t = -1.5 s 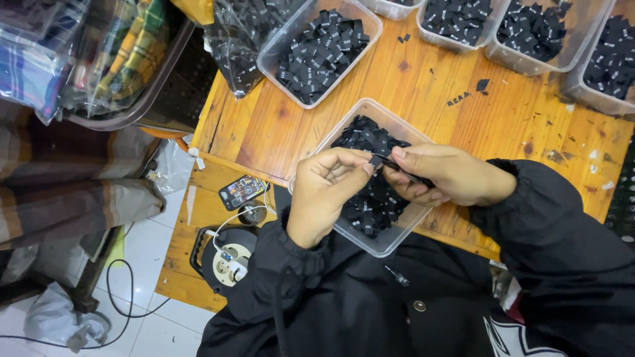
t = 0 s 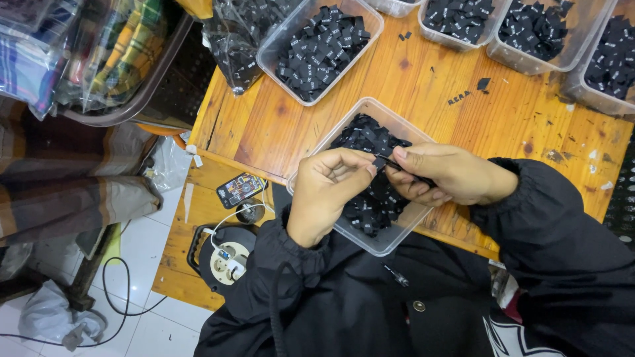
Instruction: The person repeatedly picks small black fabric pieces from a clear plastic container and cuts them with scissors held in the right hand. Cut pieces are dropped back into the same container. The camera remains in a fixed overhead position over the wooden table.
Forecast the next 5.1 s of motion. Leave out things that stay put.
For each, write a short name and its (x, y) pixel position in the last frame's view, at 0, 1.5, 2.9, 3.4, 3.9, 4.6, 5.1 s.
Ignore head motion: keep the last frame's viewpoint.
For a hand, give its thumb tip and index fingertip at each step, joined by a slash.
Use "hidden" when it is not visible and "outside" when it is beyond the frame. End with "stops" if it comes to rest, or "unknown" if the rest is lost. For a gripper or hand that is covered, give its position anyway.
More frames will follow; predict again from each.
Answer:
small black fabric label: (379, 163) (379, 156) (381, 145) stops
left hand: (375, 169)/(373, 162) (375, 163)/(375, 157) (374, 154)/(376, 150) (378, 154)/(377, 150) (377, 155)/(376, 152) (379, 154)/(378, 152) (373, 153)/(377, 151)
right hand: (392, 147)/(410, 183) (396, 140)/(410, 178) (401, 138)/(394, 179) (401, 136)/(397, 177) (402, 137)/(400, 178) (402, 138)/(403, 178) (404, 132)/(402, 172)

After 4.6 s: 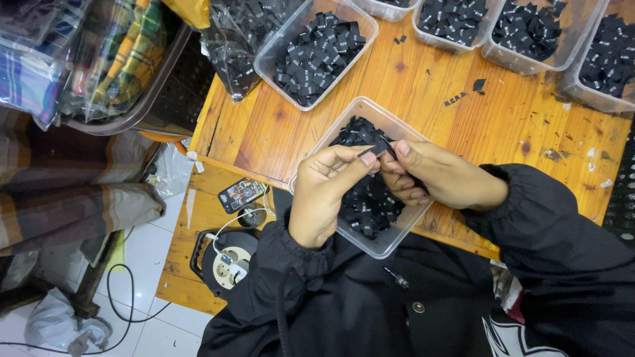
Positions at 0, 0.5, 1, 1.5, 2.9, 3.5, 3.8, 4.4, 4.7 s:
black thread snips: (402, 165) (404, 162) (422, 134) (533, 33) (420, 132) (414, 139) (413, 137) (411, 135) (410, 142)
small black fabric label: (379, 148) (378, 149) (382, 158) (490, 20) hidden hidden hidden hidden hidden
left hand: (374, 157)/(374, 155) (369, 156)/(373, 154) (375, 162)/(379, 155) (379, 179)/(366, 164) (356, 159)/(359, 153) (367, 164)/(366, 157) (357, 160)/(363, 156) (352, 155)/(358, 154) (352, 156)/(358, 155)
right hand: (397, 141)/(399, 180) (399, 135)/(399, 174) (387, 156)/(384, 147) (503, 22)/(502, 30) (390, 153)/(384, 143) (385, 150)/(383, 150) (389, 149)/(386, 158) (391, 143)/(400, 164) (383, 167)/(381, 154)

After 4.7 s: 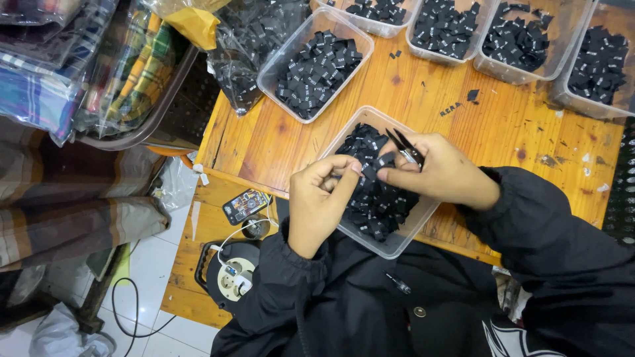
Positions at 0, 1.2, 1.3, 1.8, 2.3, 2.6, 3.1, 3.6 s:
black thread snips: (407, 150) (411, 159) (410, 162) (422, 138) (421, 140) (426, 133) (403, 170) (405, 171)
left hand: (352, 165)/(357, 163) (356, 168)/(363, 167) (357, 170)/(364, 169) (357, 168)/(363, 167) (382, 169)/(379, 165) (374, 164)/(377, 171) (375, 167)/(376, 168) (376, 169)/(376, 169)
right hand: (382, 174)/(379, 162) (383, 186)/(377, 172) (383, 186)/(376, 175) (389, 155)/(385, 155) (387, 160)/(381, 158) (393, 148)/(386, 151) (391, 145)/(394, 188) (389, 143)/(402, 186)

